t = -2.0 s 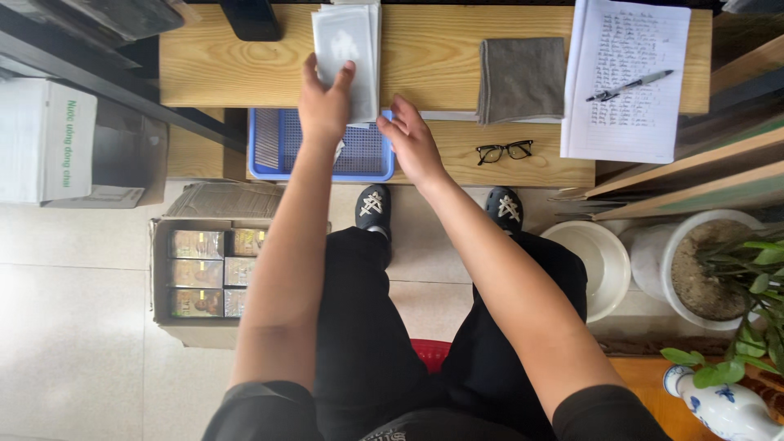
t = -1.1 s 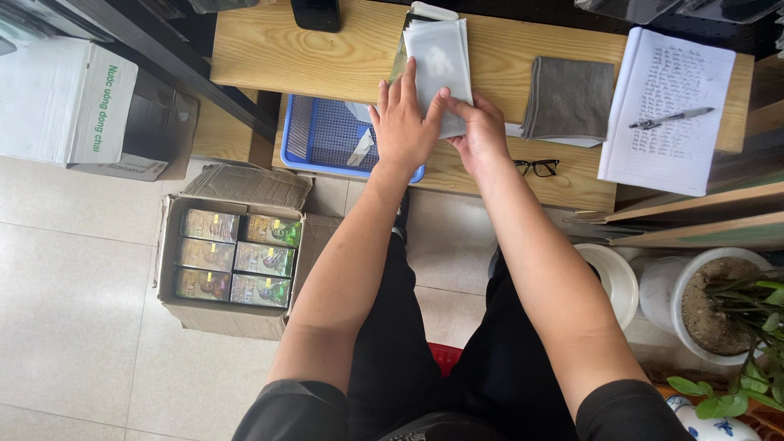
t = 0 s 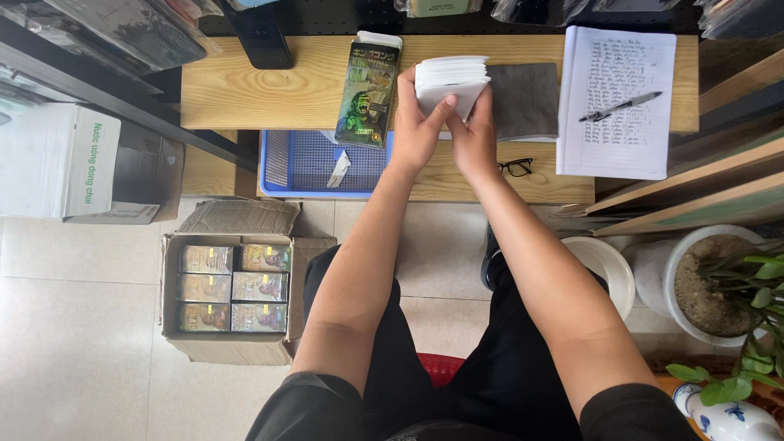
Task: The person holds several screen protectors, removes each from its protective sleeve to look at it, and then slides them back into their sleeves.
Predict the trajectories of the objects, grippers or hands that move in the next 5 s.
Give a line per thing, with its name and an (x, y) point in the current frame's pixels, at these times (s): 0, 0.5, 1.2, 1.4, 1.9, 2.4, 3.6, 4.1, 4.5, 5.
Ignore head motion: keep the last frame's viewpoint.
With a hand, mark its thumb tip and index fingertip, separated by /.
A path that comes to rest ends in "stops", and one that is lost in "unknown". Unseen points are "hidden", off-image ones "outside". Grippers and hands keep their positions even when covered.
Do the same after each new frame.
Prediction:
stack of screen protectors in white sleeves: (451, 86) (449, 89) (435, 204) (442, 277) (431, 411) outside outside outside outside outside
left hand: (454, 101)/(429, 74) (457, 104)/(430, 73) (439, 199)/(425, 197) (431, 270)/(434, 243) outside/(435, 378) outside/(413, 423) outside outside outside outside
right hand: (448, 109)/(463, 90) (452, 107)/(462, 89) (435, 213)/(444, 206) (444, 283)/(447, 273) (448, 419)/(468, 393) outside outside outside outside outside

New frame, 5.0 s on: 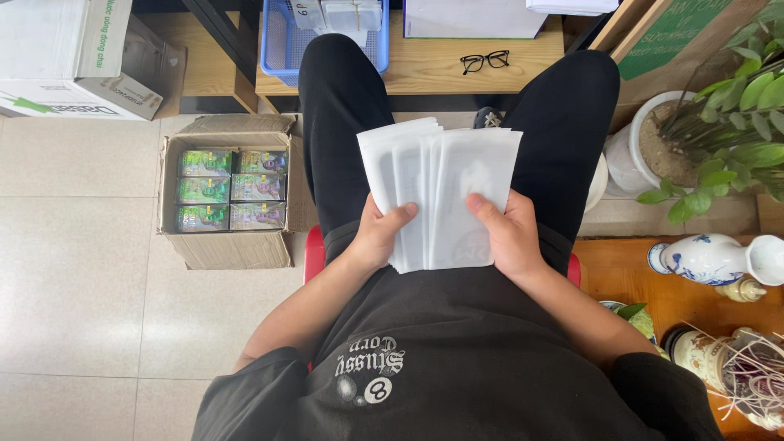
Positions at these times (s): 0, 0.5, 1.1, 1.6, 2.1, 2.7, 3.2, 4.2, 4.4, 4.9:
left hand: (425, 205)/(415, 181) (406, 210)/(412, 183) (419, 202)/(415, 181) (435, 200)/(425, 182) (408, 201)/(417, 183) (413, 198)/(418, 182) (427, 189)/(422, 181) (400, 179)/(417, 184) (416, 179)/(419, 181) (403, 176)/(422, 190)
right hand: (470, 198)/(468, 206) (488, 187)/(483, 192) (478, 188)/(476, 192) (467, 196)/(462, 202) (483, 186)/(476, 187) (492, 184)/(481, 182) (472, 191)/(461, 195) (493, 185)/(476, 184) (480, 184)/(465, 184) (485, 183)/(471, 184)

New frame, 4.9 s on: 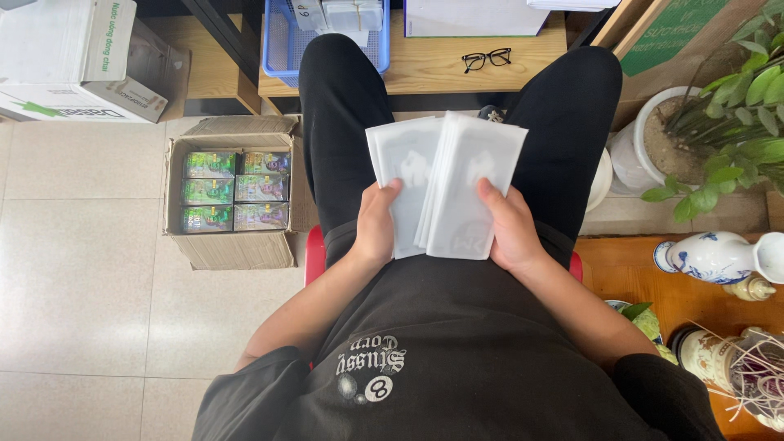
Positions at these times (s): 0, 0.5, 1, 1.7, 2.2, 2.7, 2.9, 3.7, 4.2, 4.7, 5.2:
stack of screen protectors in white sleeves: (446, 185) (448, 185) (455, 187) (372, 143) (403, 113) (462, 100) (457, 107) (451, 187) (617, 128) (546, 138) (525, 137)
green printed screen protector box: hidden hidden hidden hidden hidden outside outside (435, 141) (432, 169) (444, 199) (450, 205)
left hand: (400, 174)/(419, 189) (419, 179)/(421, 182) (409, 188)/(423, 189) (370, 173)/(336, 131) (355, 129)/(363, 91) outside outside (407, 189)/(421, 142) (427, 199)/(416, 168) (430, 210)/(406, 181) (441, 212)/(427, 166)
right hand: (484, 181)/(470, 182) (471, 188)/(458, 181) (465, 190)/(452, 183) (376, 171)/(383, 133) (390, 154)/(397, 128) (444, 113)/(452, 102) (444, 120)/(450, 110) (432, 221)/(441, 185) (558, 192)/(565, 127) (486, 190)/(507, 148) (476, 185)/(494, 152)

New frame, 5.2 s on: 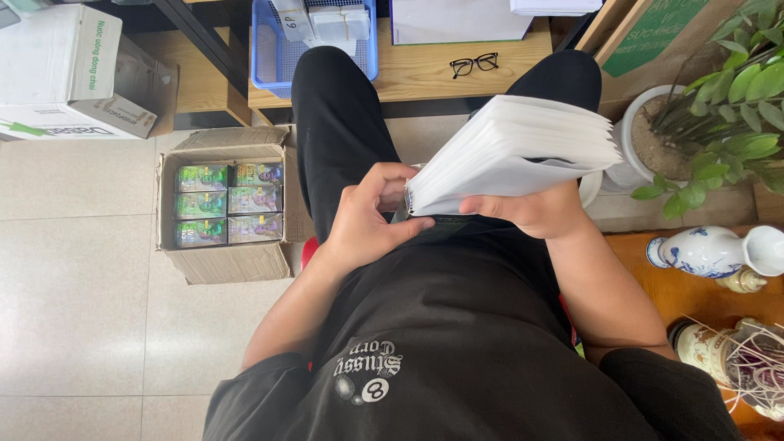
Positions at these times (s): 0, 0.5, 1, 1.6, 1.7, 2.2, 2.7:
stack of screen protectors in white sleeves: (512, 154) (502, 148) (493, 160) (445, 187) (444, 187) (428, 198) (427, 210)
left hand: (433, 230)/(416, 184) (430, 228)/(421, 191) (433, 231)/(427, 194) (427, 225)/(418, 197) (426, 225)/(417, 194) (419, 212)/(416, 184) (414, 215)/(422, 214)
right hand: (466, 202)/(482, 170) (460, 202)/(473, 169) (445, 219)/(459, 180) (449, 212)/(454, 175) (453, 204)/(452, 170) (438, 210)/(435, 192) (447, 211)/(447, 221)

